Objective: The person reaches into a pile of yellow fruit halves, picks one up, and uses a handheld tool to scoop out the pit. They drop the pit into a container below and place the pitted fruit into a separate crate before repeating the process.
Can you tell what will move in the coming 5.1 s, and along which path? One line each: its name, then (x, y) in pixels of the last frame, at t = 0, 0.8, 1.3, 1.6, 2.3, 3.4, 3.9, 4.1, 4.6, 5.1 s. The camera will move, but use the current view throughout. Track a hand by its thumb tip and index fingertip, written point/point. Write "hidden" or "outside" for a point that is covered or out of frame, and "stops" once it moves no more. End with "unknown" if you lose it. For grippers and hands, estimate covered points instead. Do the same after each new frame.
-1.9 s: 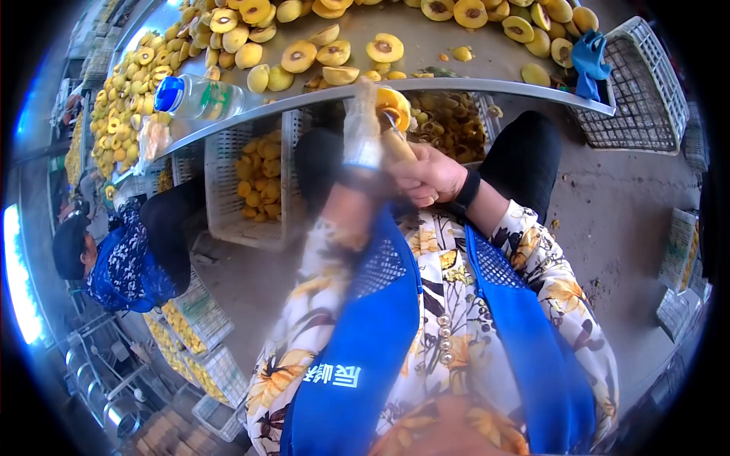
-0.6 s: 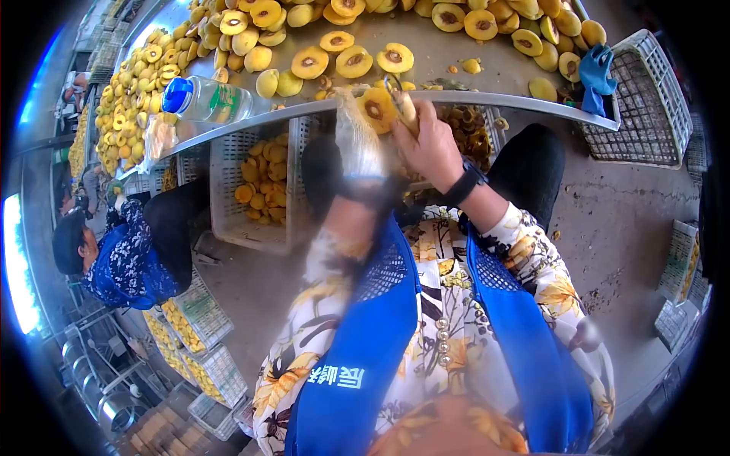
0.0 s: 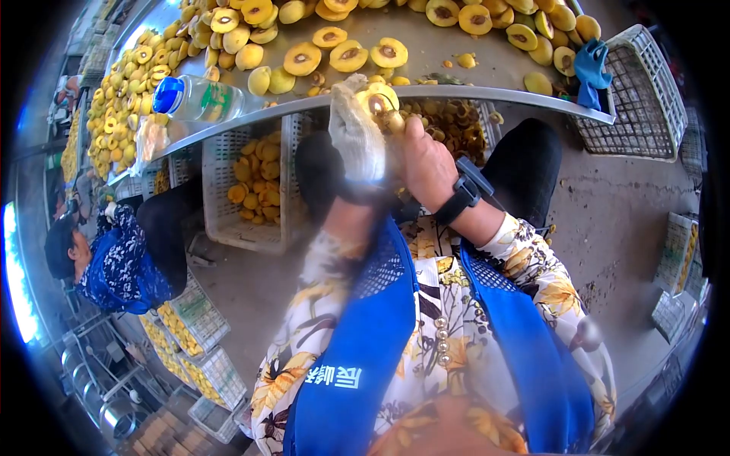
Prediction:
wooden-handled pitting tool: (394, 121) (395, 131) (393, 139) (396, 139) (396, 136) (398, 132) (423, 98) (401, 128) (400, 135) (400, 150)
yellow peach half: (379, 103) (387, 111) (389, 118) (392, 121) (388, 117) (370, 116) (389, 111) (369, 119) (385, 120) (384, 136)
left hand: (338, 89)/(365, 80) (370, 89)/(384, 94) (369, 92)/(381, 99) (376, 94)/(386, 102) (352, 93)/(382, 90) (344, 92)/(377, 96) (355, 97)/(382, 89) (325, 99)/(368, 95) (357, 95)/(382, 98) (381, 102)/(395, 115)
right hand: (403, 146)/(413, 138) (403, 163)/(411, 146) (400, 165)/(405, 152) (400, 165)/(408, 154) (396, 159)/(403, 143) (405, 152)/(412, 139) (395, 116)/(401, 113) (390, 143)/(406, 134) (402, 161)/(415, 148) (409, 173)/(415, 158)

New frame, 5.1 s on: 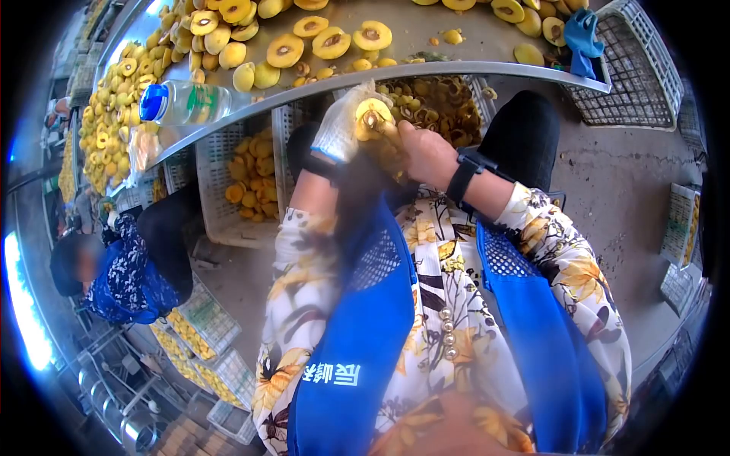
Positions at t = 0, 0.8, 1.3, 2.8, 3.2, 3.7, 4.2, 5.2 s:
wooden-handled pitting tool: (390, 132) (398, 145) (393, 143) (402, 132) (456, 110) (421, 169) (440, 155) (407, 152)
yellow peach half: (372, 119) (387, 132) (386, 121) hidden hidden hidden hidden hidden
yellow peach half: (331, 43) (331, 43) (331, 43) (331, 43) (340, 36) (369, 90) (405, 168) (394, 137)
left hand: (366, 84)/(382, 96) (393, 104)/(400, 109) (371, 95)/(390, 99) (283, 87)/(257, 81) (353, 42)/(345, 25) (429, 207)/(409, 156) (387, 158)/(403, 146) (376, 110)/(393, 110)
right hand: (402, 154)/(407, 139) (405, 168)/(410, 149) (392, 171)/(393, 169) (398, 145)/(410, 138) (441, 128)/(451, 119) (415, 193)/(426, 161) (433, 183)/(443, 163) (408, 173)/(417, 162)

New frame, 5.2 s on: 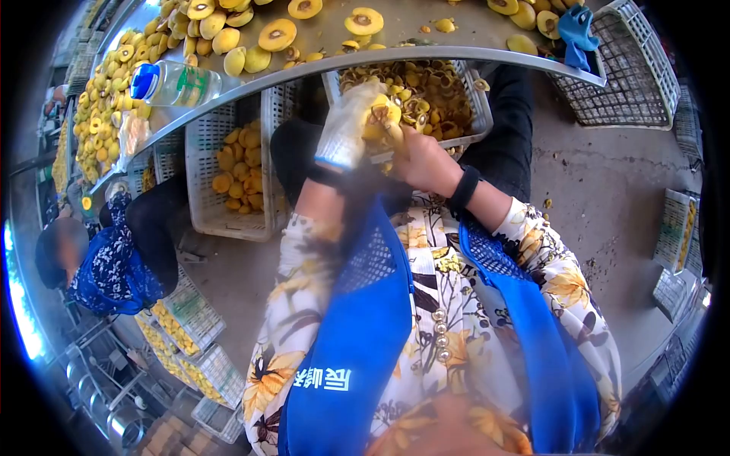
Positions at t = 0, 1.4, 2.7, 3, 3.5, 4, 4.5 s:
wooden-handled pitting tool: (395, 133) (393, 121) (391, 91) (387, 101) (381, 119) (374, 123) (375, 132)
yellow peach half: (364, 22) (364, 22) (372, 80) (374, 83) (370, 94) (347, 87) hidden
left hand: (363, 88)/(381, 89) (290, 50)/(259, 45) (342, 60)/(363, 54) (357, 63)/(373, 65) (345, 67)/(365, 72) (315, 70)/(344, 77) (244, 51)/(224, 46)
right hand: (395, 154)/(404, 145) (390, 137)/(393, 138) (386, 110)/(405, 101) (389, 122)/(403, 114) (379, 138)/(389, 135) (374, 147)/(370, 144) (370, 144)/(377, 138)

